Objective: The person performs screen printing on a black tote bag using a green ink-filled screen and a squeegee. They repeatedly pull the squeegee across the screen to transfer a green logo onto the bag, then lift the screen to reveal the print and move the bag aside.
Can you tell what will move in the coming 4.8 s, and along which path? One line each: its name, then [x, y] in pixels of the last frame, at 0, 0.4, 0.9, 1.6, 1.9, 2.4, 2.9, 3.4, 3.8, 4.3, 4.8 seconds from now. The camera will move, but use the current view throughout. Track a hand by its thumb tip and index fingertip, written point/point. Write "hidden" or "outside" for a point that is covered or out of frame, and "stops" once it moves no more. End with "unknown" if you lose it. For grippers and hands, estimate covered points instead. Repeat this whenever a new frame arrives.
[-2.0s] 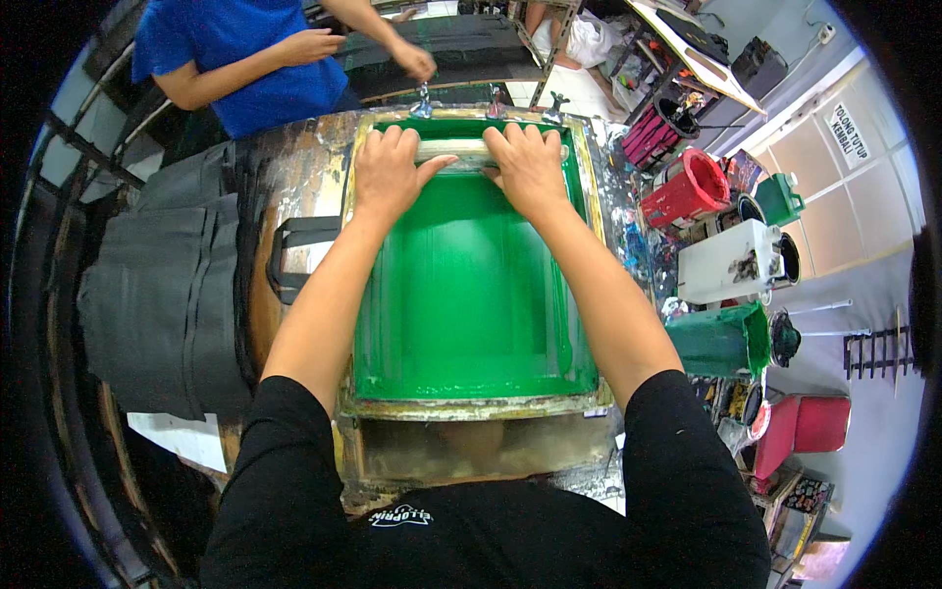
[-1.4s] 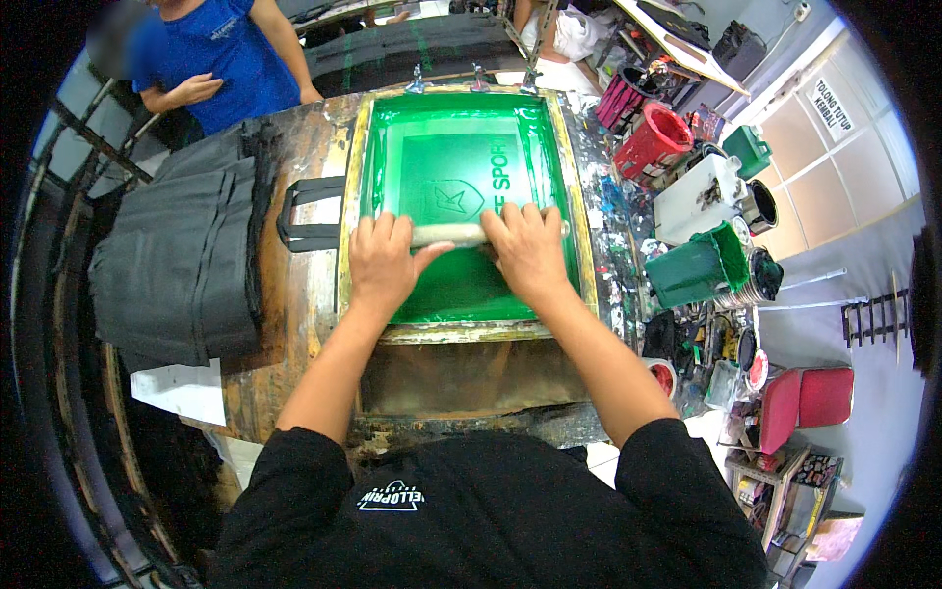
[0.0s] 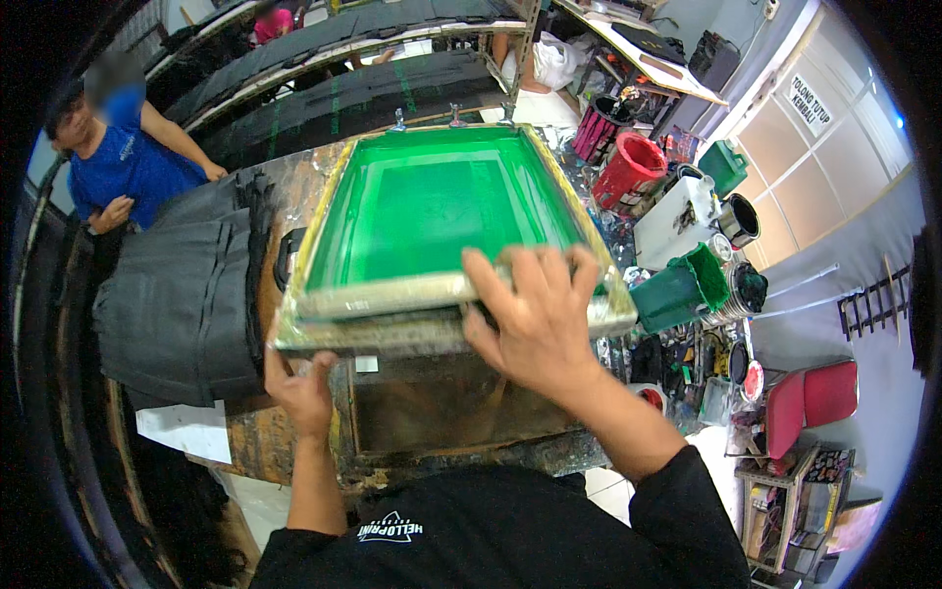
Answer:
wooden squeegee: [449, 292] [433, 83] [429, 65] [400, 53] [407, 61] [405, 50] [406, 55] [426, 79] [428, 74] [405, 76] [442, 283]
green-inked printing screen frame: [449, 224] [445, 157] [438, 142] [435, 121] [442, 121] [432, 112] [438, 115] [438, 144] [444, 129] [442, 118] [446, 242]
black tote bag: [289, 256] [289, 256] [448, 253] [248, 277] [168, 131] [168, 131] [168, 131] [168, 131] [168, 131] [168, 131] hidden
black tote bag: [180, 302] [180, 302] [180, 302] [180, 308] [181, 311] [181, 315] [182, 293] [424, 251] [433, 254] [445, 259] [302, 264]
left hand: [329, 348]/[282, 317] [339, 294]/[280, 268] [338, 316]/[318, 299] [130, 296]/[124, 280] [128, 316]/[105, 316] [194, 351]/[173, 332] [220, 324]/[213, 304] [467, 315]/[453, 270] unknown
right hand: [475, 309]/[475, 260] [427, 82]/[475, 51] [425, 59]/[472, 26] [437, 49]/[493, 27] [456, 53]/[498, 26] [458, 55]/[492, 21] [454, 64]/[487, 26] [428, 80]/[477, 38] [416, 43]/[487, 48] [426, 51]/[497, 52] [499, 301]/[484, 255]

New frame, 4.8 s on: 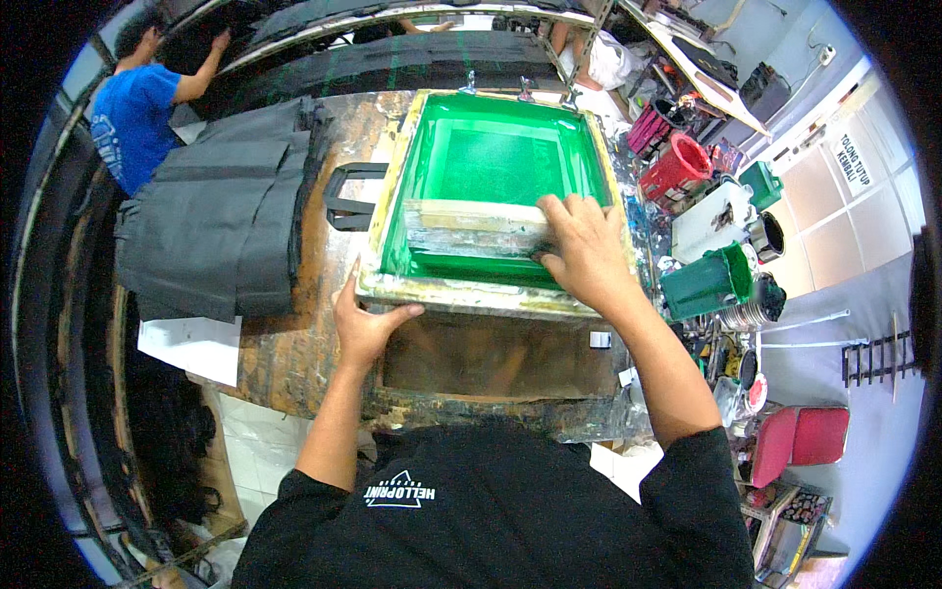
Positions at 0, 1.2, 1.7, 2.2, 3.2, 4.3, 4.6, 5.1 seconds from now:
wooden squeegee: [500, 228] [498, 119] [507, 98] [521, 113] [512, 118] [497, 214] [496, 270] [504, 299]
left hand: [417, 308]/[367, 265] [415, 344]/[363, 292] [422, 340]/[367, 290] [424, 344]/[371, 290] [411, 338]/[365, 280] [484, 221]/[442, 206] [483, 282]/[438, 264] [440, 330]/[398, 262]
right hand: [549, 256]/[546, 209] [522, 138]/[519, 102] [535, 111]/[531, 82] [552, 125]/[545, 107] [542, 127]/[536, 107] [538, 220]/[529, 209] [543, 277]/[531, 261] [540, 311]/[528, 283]

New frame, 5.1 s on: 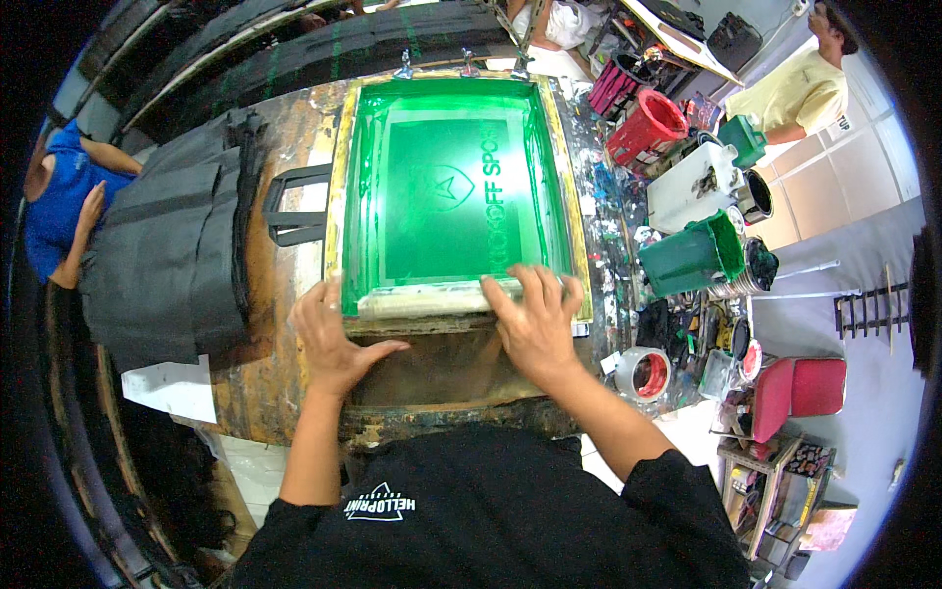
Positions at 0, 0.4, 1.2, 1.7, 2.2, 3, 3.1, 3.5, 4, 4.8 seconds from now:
wooden squeegee: [464, 300] [461, 303] [455, 3] outside outside outside outside outside outside outside
green-inked printing screen frame: [456, 194] [453, 198] [452, 90] [454, 61] [446, 44] [439, 47] [441, 43] [448, 53] [464, 71] [452, 59]
black tote bag: [296, 205] [296, 205] [449, 205] [438, 188] [235, 214] [140, 92] stops
black tote bag: [168, 243] [168, 243] [168, 243] [168, 243] [170, 255] [173, 271] [172, 262] [210, 242] [453, 194] [449, 203]
left hand: [402, 340]/[344, 277] [369, 348]/[316, 305] [346, 287]/[305, 270] [294, 204]/[281, 184] [113, 224]/[104, 210] [199, 319]/[170, 291] [193, 315]/[172, 290] [275, 275]/[273, 246] [509, 262]/[506, 219] [510, 287]/[506, 241]
right hand: [506, 307]/[488, 280] [509, 320]/[489, 284] outside outside outside outside outside outside outside outside

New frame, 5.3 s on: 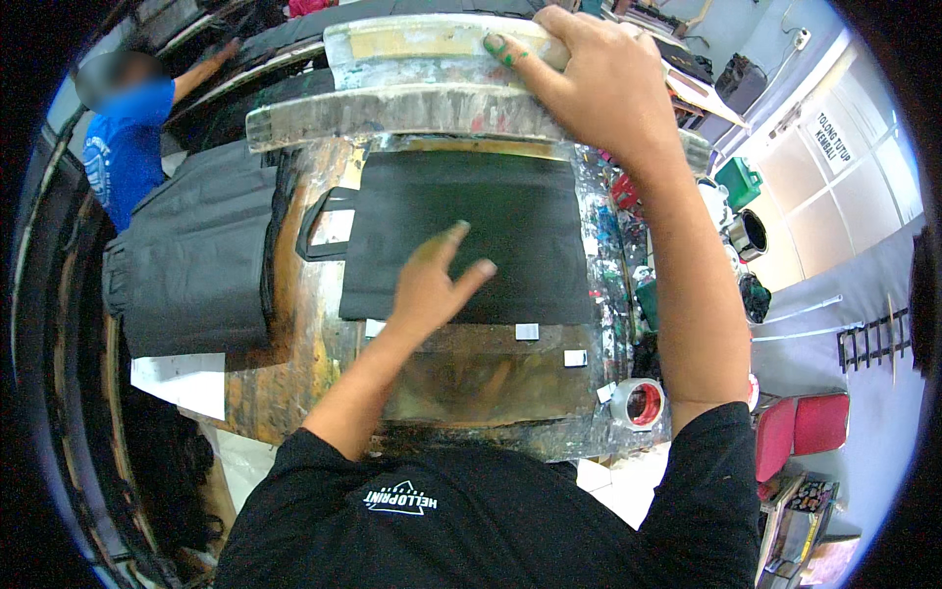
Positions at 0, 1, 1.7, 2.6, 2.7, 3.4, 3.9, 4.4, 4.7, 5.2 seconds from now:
wooden squeegee: [483, 54] [470, 302] [458, 136] [459, 130] [463, 135] [464, 235] [466, 312] [470, 326] [467, 319] [474, 144]
green-inked printing screen frame: [478, 115] [474, 236] [469, 242] [469, 234] [469, 234] [469, 234] [469, 234] [468, 237] [470, 235] [468, 207]
left hand: [478, 270]/[457, 225] [394, 362]/[337, 315] [392, 372]/[341, 327] [456, 135]/[425, 124] [457, 141]/[425, 130] [455, 247]/[415, 237] [456, 326]/[418, 304] [387, 361]/[347, 317] [382, 361]/[337, 320] [310, 230]/[259, 197]
right hand: [497, 48]/[545, 41] [516, 320]/[502, 282] [488, 151]/[481, 118] [494, 137]/[485, 118] [495, 142]/[487, 124] [502, 240]/[496, 230] [508, 316]/[498, 299] [499, 347]/[487, 318] [502, 339]/[492, 304] [484, 164]/[524, 117]

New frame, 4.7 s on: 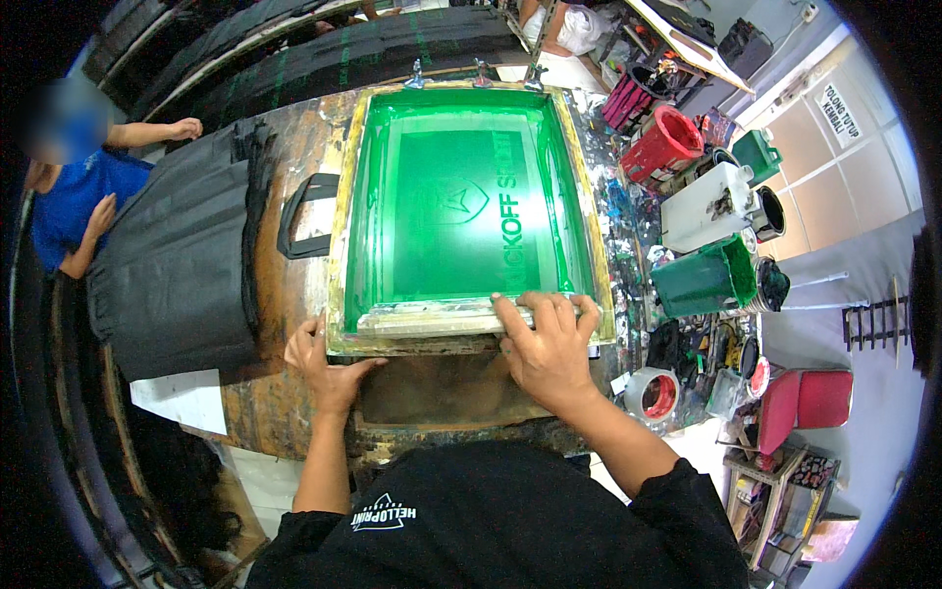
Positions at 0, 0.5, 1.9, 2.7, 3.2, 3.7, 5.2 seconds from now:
wooden squeegee: [471, 317] [471, 124] outside outside [456, 2] [474, 31] [470, 252]
green-inked printing screen frame: [468, 214] [465, 189] [463, 81] [469, 63] [469, 78] [465, 109] [467, 201]
black tote bag: [306, 216] [306, 216] [247, 206] [148, 87] [148, 87] [148, 87] hidden
black tote bag: [174, 258] [174, 258] hidden [186, 270] [177, 258] [425, 213] [301, 216]
left hand: [381, 358]/[330, 319] [278, 244]/[220, 209] [127, 226]/[123, 217] [239, 312]/[212, 285] [218, 279]/[218, 261] [516, 272]/[502, 219] [382, 340]/[331, 299]
right hand: [510, 335]/[498, 300] [485, 151]/[535, 87] [501, 1]/outside [520, 2]/outside [511, 20]/outside [487, 27]/outside [524, 273]/[514, 223]

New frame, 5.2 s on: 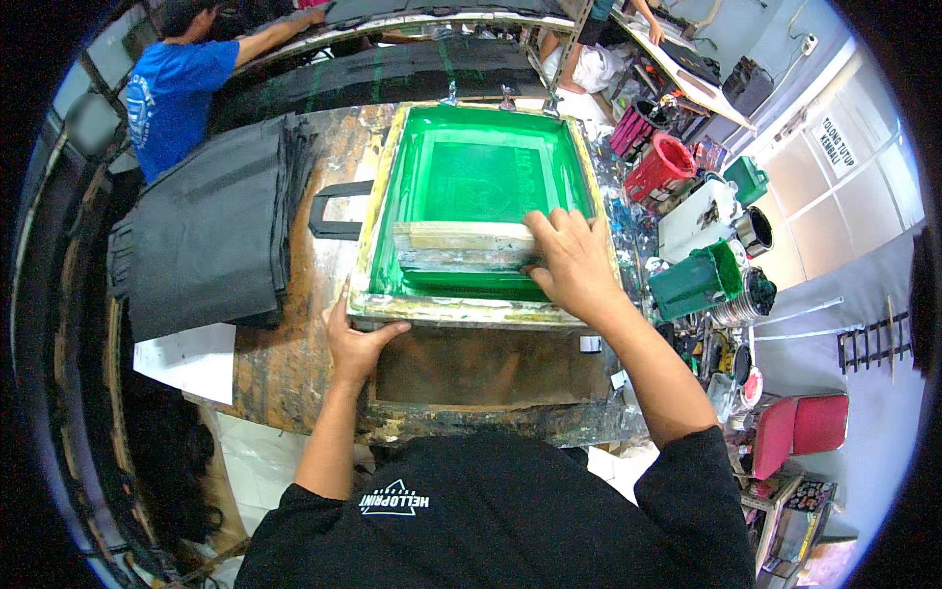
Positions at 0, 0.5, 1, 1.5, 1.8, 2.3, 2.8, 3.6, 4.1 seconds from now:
wooden squeegee: [493, 244] [488, 281] [485, 150] [483, 109] [484, 119] [477, 136] [484, 201] [487, 288] [485, 301]
left hand: [402, 325]/[359, 283] [408, 344]/[354, 293] [403, 355]/[351, 306] [397, 319]/[349, 259] [455, 133]/[429, 102] [470, 135]/[436, 128] [469, 210]/[433, 200] [450, 322]/[419, 266] [390, 343]/[359, 302]
right hand: [537, 267]/[532, 221] [529, 302]/[521, 263] [512, 168]/[508, 136] [510, 130]/[505, 95] [513, 126]/[504, 104] [512, 144]/[502, 121] [521, 207]/[511, 193] [524, 294]/[514, 277] [519, 311]/[511, 290]

